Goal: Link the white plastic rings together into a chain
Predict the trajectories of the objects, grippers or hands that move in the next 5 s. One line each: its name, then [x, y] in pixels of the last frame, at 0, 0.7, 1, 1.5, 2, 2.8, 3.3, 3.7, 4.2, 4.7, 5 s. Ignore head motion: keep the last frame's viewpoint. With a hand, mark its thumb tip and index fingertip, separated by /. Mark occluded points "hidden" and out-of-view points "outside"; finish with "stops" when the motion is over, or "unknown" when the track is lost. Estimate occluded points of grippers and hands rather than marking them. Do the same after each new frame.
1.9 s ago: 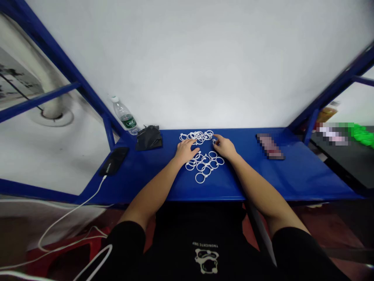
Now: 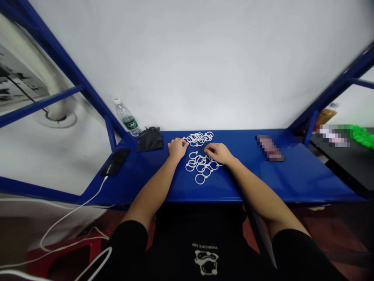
white plastic ring: [185, 141] [205, 148] [204, 149] [204, 147] [203, 151] [204, 153] hidden hidden hidden hidden hidden
white plastic ring: [183, 140] [183, 140] [183, 140] [183, 140] [183, 140] [184, 141] [204, 145] [205, 147] [203, 149] [204, 151] [203, 153]
left hand: [188, 143]/[186, 144] [203, 151]/[206, 149] [200, 150]/[207, 150] [204, 150]/[204, 144] [202, 148]/[202, 149] [186, 144]/[185, 144] [203, 150]/[203, 147] [203, 153]/[206, 142] [203, 149]/[203, 149] [203, 149]/[203, 150] [193, 143]/[193, 140]
right hand: [205, 151]/[205, 152] [207, 144]/[204, 144] [206, 146]/[204, 146] [206, 147]/[202, 145] [205, 150]/[200, 150] [205, 149]/[206, 152] [209, 144]/[204, 139] [207, 145]/[204, 142] [205, 148]/[202, 148] stops

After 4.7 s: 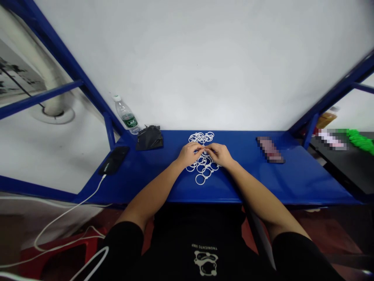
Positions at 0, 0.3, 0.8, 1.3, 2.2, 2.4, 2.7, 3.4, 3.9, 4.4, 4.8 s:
white plastic ring: hidden [191, 140] [191, 144] [205, 148] [205, 151] [204, 151] [198, 152] hidden hidden hidden hidden
white plastic ring: hidden hidden hidden hidden hidden hidden [193, 145] [201, 144] [204, 148] [205, 151] hidden
left hand: [203, 149]/[204, 150] [193, 143]/[194, 139] [191, 145]/[190, 146] [205, 149]/[207, 143] [204, 149]/[205, 150] [196, 143]/[197, 140] [193, 148]/[195, 143] [198, 145]/[200, 143] [204, 148]/[205, 147] [204, 148]/[204, 149] [191, 140]/[192, 140]
right hand: [205, 149]/[203, 149] [205, 149]/[204, 148] [205, 149]/[204, 150] [206, 148]/[204, 146] [205, 150]/[204, 153] [203, 151]/[207, 153] [201, 156]/[200, 151] [204, 150]/[202, 147] [205, 149]/[203, 148] stops

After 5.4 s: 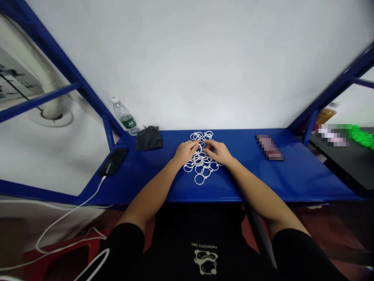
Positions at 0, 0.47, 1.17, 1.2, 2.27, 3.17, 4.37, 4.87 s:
white plastic ring: [200, 144] [202, 147] [203, 146] [203, 147] [202, 152] hidden hidden hidden
left hand: [197, 145]/[200, 141] [200, 148]/[202, 143] [201, 147]/[204, 144] [201, 147]/[204, 144] [199, 151]/[201, 151] [199, 149]/[204, 143] stops
right hand: [204, 150]/[202, 143] [203, 149]/[202, 149] [205, 147]/[203, 144] [204, 147]/[203, 144] [206, 150]/[202, 145] [201, 152]/[199, 150] [202, 149]/[204, 151] [201, 146]/[205, 149]

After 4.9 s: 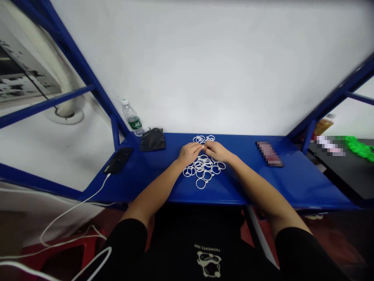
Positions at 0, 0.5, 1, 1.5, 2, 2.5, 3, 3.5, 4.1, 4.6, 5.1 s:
white plastic ring: [204, 147] [205, 155] hidden hidden hidden hidden hidden hidden hidden hidden hidden
white plastic ring: [210, 138] [210, 138] [203, 142] [202, 144] [200, 143] [200, 143] [201, 146] [203, 148] [206, 155] [206, 155] hidden
white plastic ring: hidden hidden hidden hidden hidden hidden hidden hidden [210, 145] [209, 145] [202, 148]
right hand: [203, 149]/[207, 152] [213, 146]/[210, 141] [207, 146]/[204, 145] [203, 147]/[202, 148] [201, 150]/[199, 147] [202, 148]/[202, 149] [203, 148]/[199, 147] [203, 148]/[202, 149] [210, 144]/[208, 144] [209, 145]/[208, 146] [201, 149]/[201, 146]

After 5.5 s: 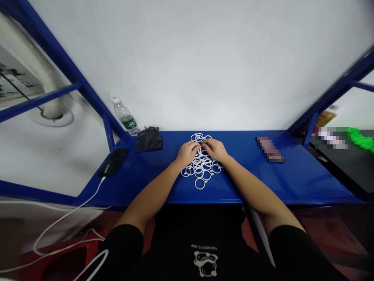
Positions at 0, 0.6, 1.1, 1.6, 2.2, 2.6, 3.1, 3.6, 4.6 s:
white plastic ring: [208, 139] [208, 139] [208, 139] [208, 139] [207, 144] [203, 147] [201, 150] hidden hidden

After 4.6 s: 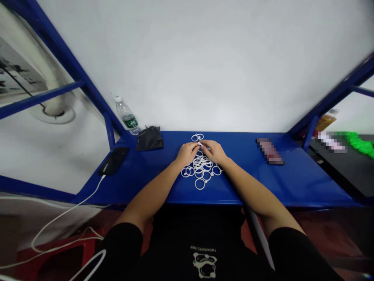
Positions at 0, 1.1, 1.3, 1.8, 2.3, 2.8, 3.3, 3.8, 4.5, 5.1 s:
white plastic ring: [195, 138] [195, 138] [195, 138] [195, 138] [196, 148] [194, 152] [197, 151] [198, 154] hidden hidden
white plastic ring: [200, 137] [200, 137] [200, 137] [200, 137] [200, 137] [200, 137] [200, 137] [199, 136] [202, 142] [200, 151]
left hand: [198, 146]/[200, 146] [200, 148]/[201, 149] [199, 148]/[200, 149] [195, 145]/[196, 141] [195, 147]/[197, 139] [196, 148]/[198, 146] [199, 147]/[201, 147] [202, 154]/[204, 153] [197, 144]/[198, 140] [199, 148]/[200, 148]
right hand: [202, 147]/[199, 142] [202, 147]/[201, 148] [202, 146]/[201, 148] [202, 148]/[201, 142] [201, 149]/[200, 140] [202, 149]/[199, 142] [202, 147]/[200, 148] [201, 144]/[198, 137] [204, 145]/[201, 133] [202, 155]/[196, 140]

